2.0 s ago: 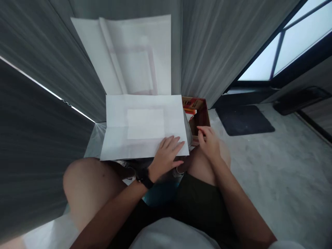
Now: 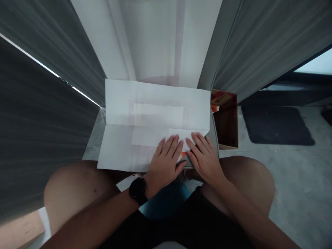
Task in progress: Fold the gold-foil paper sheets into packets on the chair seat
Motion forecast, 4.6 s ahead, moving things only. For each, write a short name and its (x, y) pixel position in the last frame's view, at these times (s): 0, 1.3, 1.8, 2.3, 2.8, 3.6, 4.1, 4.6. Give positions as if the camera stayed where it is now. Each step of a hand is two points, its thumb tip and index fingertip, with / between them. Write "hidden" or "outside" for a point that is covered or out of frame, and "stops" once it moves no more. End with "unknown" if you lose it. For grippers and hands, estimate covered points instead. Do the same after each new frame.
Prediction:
white paper sheet with orange marks: (156, 126) (156, 130) (158, 129) (159, 130) (159, 129) (165, 133) (163, 128) (164, 128)
left hand: (184, 161)/(183, 143) (194, 184)/(193, 157) (176, 188)/(177, 162) (106, 180)/(95, 162) (112, 158)/(113, 162) (105, 161)/(130, 156) (134, 154)/(138, 140) (135, 152)/(135, 137)
right hand: (189, 152)/(186, 137) (195, 145)/(198, 129) (198, 144)/(197, 129) (208, 144)/(206, 133) (181, 163)/(180, 169) (153, 200)/(146, 189) (142, 157)/(141, 143) (151, 139)/(150, 133)

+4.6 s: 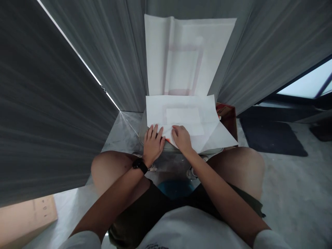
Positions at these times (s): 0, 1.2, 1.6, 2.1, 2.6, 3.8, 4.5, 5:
left hand: (164, 137)/(163, 128) (166, 138)/(162, 129) (166, 138)/(163, 127) (166, 137)/(155, 125) (168, 138)/(153, 124) (160, 140)/(161, 130) (157, 139)/(158, 129) (158, 137)/(153, 126)
right hand: (174, 130)/(171, 127) (169, 139)/(169, 130) (170, 139)/(170, 128) (170, 139)/(170, 129) (171, 138)/(170, 129) (163, 140)/(163, 131) (158, 149)/(161, 135) (177, 170)/(177, 156)

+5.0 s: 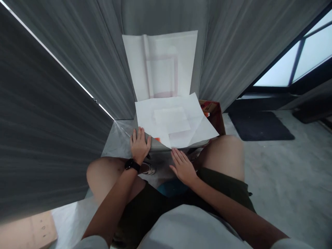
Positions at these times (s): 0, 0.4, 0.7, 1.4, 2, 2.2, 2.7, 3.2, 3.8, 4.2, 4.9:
white paper sheet with orange marks: (172, 121) (172, 120) (171, 120) (167, 124) (164, 125) (164, 125) (171, 138) (169, 142) (182, 134) (179, 122) (179, 122)
left hand: (149, 137)/(144, 128) (145, 139)/(142, 137) (170, 144)/(171, 150) (154, 145)/(152, 150) (160, 151)/(163, 152) (175, 150)/(176, 151) (166, 163)/(166, 168) (149, 152)/(149, 155) (157, 122)/(153, 128) (156, 117)/(153, 110) (163, 130)/(166, 127)
right hand: (170, 165)/(169, 153) (206, 155)/(201, 153) (203, 132)/(198, 128) (192, 144)/(187, 138) (187, 146)/(182, 138) (187, 146)/(182, 138) (205, 137)/(202, 132) (190, 152)/(189, 155) (199, 154)/(193, 155) (196, 138)/(200, 131) (186, 148)/(177, 141)

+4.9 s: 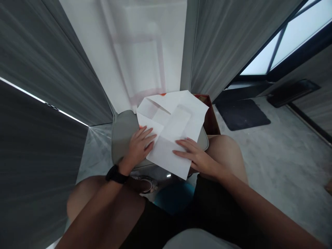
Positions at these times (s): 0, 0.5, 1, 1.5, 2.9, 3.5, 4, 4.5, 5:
left hand: (153, 141)/(157, 136) (159, 144)/(164, 138) (159, 145)/(161, 145) (160, 152)/(166, 143) (159, 164)/(167, 153) (161, 168)/(165, 154) (170, 173)/(167, 157) (166, 171)/(162, 156) (166, 175)/(162, 159)
right hand: (184, 159)/(173, 153) (186, 163)/(172, 157) (174, 140)/(176, 143) (173, 136)/(176, 136) (166, 151)/(165, 141) (164, 156)/(166, 140) stops

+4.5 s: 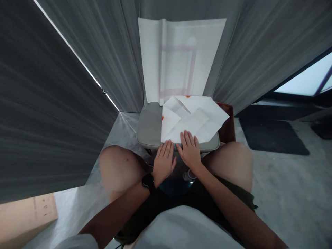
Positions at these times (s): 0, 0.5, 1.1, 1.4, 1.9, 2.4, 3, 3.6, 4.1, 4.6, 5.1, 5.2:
left hand: (174, 156)/(174, 142) (174, 159)/(174, 143) (168, 159)/(167, 144) (162, 138)/(165, 128) (167, 139)/(170, 130) (167, 140)/(170, 130) (166, 141)/(169, 132) (159, 145)/(166, 137) (159, 145)/(165, 137) (159, 147)/(165, 138) (157, 148)/(165, 140) (156, 148)/(164, 141)
right hand: (177, 144)/(181, 132) (177, 144)/(180, 132) (177, 143)/(180, 132) (177, 143)/(180, 132) (177, 143)/(181, 133) (176, 140)/(180, 132) (172, 136)/(172, 128) (173, 137)/(172, 129) (173, 136)/(172, 128) (173, 136)/(173, 127) stops

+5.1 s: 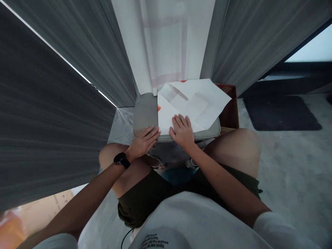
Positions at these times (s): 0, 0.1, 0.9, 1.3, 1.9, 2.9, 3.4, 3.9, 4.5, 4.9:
white paper sheet with orange marks: (191, 106) (192, 106) (191, 106) (190, 106) (190, 106) (188, 107) (185, 109) (186, 112) (174, 120) (174, 119)
left hand: (155, 141)/(162, 132) (154, 142)/(162, 133) (156, 141)/(163, 130) (160, 140)/(167, 130) (160, 140)/(168, 131) (161, 139)/(168, 131) (163, 141)/(166, 145) (179, 135)/(179, 140) (157, 135)/(154, 142) (172, 145)/(171, 140)
right hand: (171, 128)/(171, 117) (171, 128)/(171, 117) (171, 127)/(171, 118) (171, 127)/(171, 118) (171, 127)/(171, 118) (203, 120)/(206, 112) (223, 111)/(219, 114) (220, 110)/(222, 114) (205, 150)/(211, 131) (210, 147)/(202, 137)

